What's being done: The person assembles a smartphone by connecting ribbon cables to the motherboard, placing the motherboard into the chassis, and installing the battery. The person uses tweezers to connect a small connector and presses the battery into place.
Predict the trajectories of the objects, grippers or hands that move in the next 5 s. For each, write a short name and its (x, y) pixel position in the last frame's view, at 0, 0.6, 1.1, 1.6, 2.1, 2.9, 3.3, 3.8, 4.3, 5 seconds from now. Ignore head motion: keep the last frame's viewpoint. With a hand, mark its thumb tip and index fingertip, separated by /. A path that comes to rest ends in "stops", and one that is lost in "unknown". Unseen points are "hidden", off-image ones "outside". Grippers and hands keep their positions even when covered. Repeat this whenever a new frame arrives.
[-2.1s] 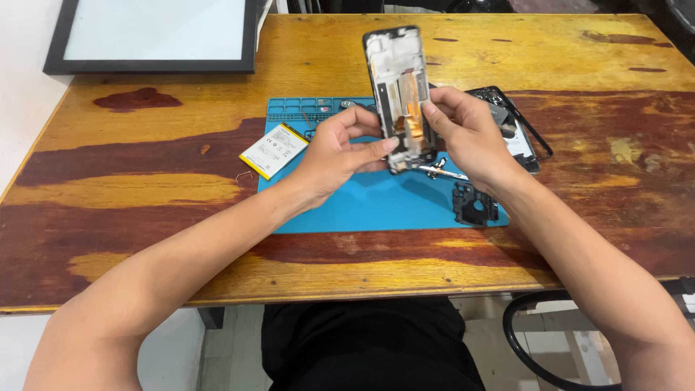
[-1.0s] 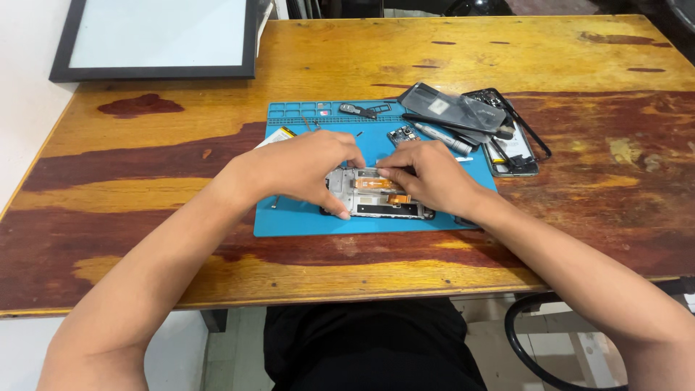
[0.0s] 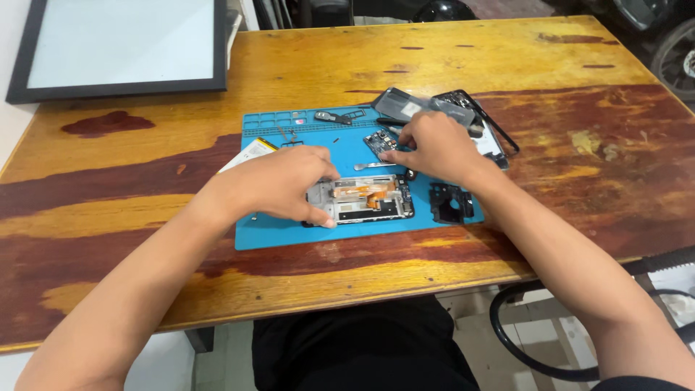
blue phone motherboard: (384, 144) (359, 152) (339, 162) (308, 169) (300, 173) (321, 199) stops
left hand: (326, 227)/(334, 180) (354, 166)/(341, 128) (340, 164)/(336, 135) (310, 165)/(317, 146) (305, 171)/(305, 151) (322, 194)/(319, 180) (323, 194)/(320, 179) (325, 198)/(319, 178) (327, 208)/(322, 173) (317, 179)/(320, 175)
right hand: (388, 161)/(409, 149) (378, 142)/(366, 125) (368, 151)/(361, 126) (352, 209)/(357, 200) (340, 218)/(332, 181) (348, 205)/(338, 187) (346, 205)/(333, 192) (345, 204)/(342, 192) stops

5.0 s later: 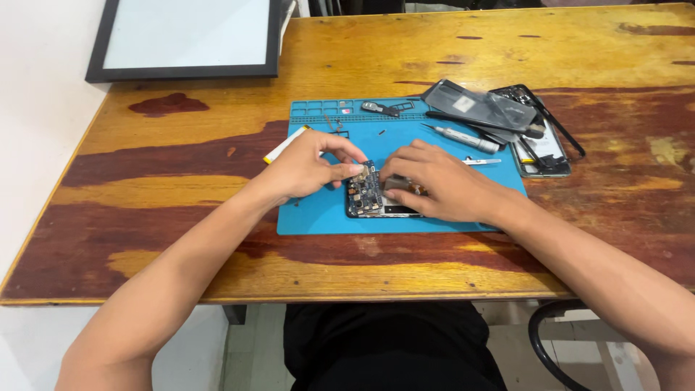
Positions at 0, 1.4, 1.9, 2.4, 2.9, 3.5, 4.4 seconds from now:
left hand: (361, 169)/(364, 165) (364, 237)/(370, 177) (362, 232)/(371, 175) (363, 224)/(371, 177) (354, 234)/(366, 175) (340, 217)/(362, 173) (347, 213)/(357, 173)
right hand: (391, 199)/(386, 185) (385, 227)/(391, 191) (384, 225)/(389, 190) (388, 226)/(390, 190) (382, 226)/(384, 188) (379, 225)/(388, 190) (379, 224)/(369, 185)

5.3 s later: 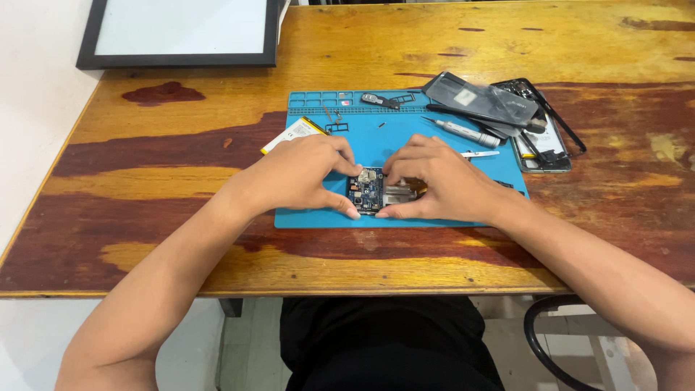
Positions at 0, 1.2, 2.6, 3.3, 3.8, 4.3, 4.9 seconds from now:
blue phone motherboard: (366, 190) (365, 188) (364, 190) (364, 191) (362, 181) (356, 172) (343, 160)
left hand: (352, 220)/(353, 174) (346, 215)/(358, 168) (371, 216)/(368, 160) (374, 222)/(383, 183) (373, 213)/(371, 168) (370, 171)/(371, 140) (357, 148)/(353, 127)
right hand: (386, 221)/(393, 190) (382, 216)/(385, 185) (392, 211)/(392, 189) (399, 167)/(410, 173) (401, 173)/(395, 162) (394, 179)/(387, 170) (392, 175)/(389, 169)

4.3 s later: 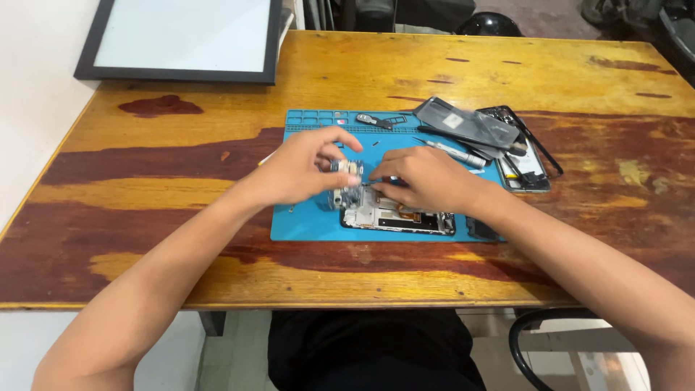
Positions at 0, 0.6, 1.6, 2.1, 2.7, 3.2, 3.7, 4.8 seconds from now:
blue phone motherboard: (345, 184) (332, 173) (344, 177) (347, 180) stops
left hand: (359, 183)/(360, 154) (346, 161)/(343, 141) (358, 176)/(360, 161) (359, 177)/(356, 158) (359, 172)/(358, 163) (361, 175)/(360, 163) (362, 175)/(363, 161) (366, 175)/(366, 163)
right hand: (382, 191)/(375, 182) (379, 187)/(377, 182) (375, 175)/(371, 173) (376, 174)/(372, 172) (377, 182)/(372, 178) (374, 177)/(370, 173) stops

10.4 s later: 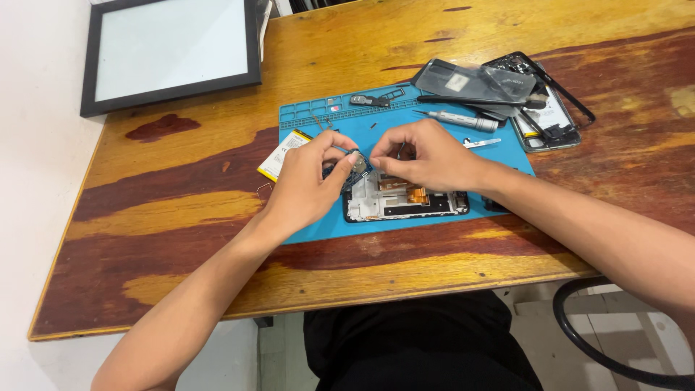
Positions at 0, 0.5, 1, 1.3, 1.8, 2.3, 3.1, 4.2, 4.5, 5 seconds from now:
blue phone motherboard: (353, 169) (353, 167) (356, 165) (356, 160) (357, 155) (357, 155) (358, 162) (358, 165) (357, 160) (355, 158)
left hand: (355, 158)/(352, 151) (355, 155)/(352, 148) (359, 154)/(356, 147) (359, 151)/(355, 143) (360, 145)/(356, 137) (362, 147)/(363, 136) (361, 149)/(362, 147) (360, 150)/(361, 149) (360, 148)/(357, 145) (358, 144)/(354, 140)
right hand: (375, 165)/(372, 165) (375, 164)/(373, 164) (379, 155)/(373, 153) (376, 151)/(373, 150) (379, 146)/(373, 145) (382, 150)/(377, 146) (381, 152)/(372, 150) (377, 153)/(373, 152) stops

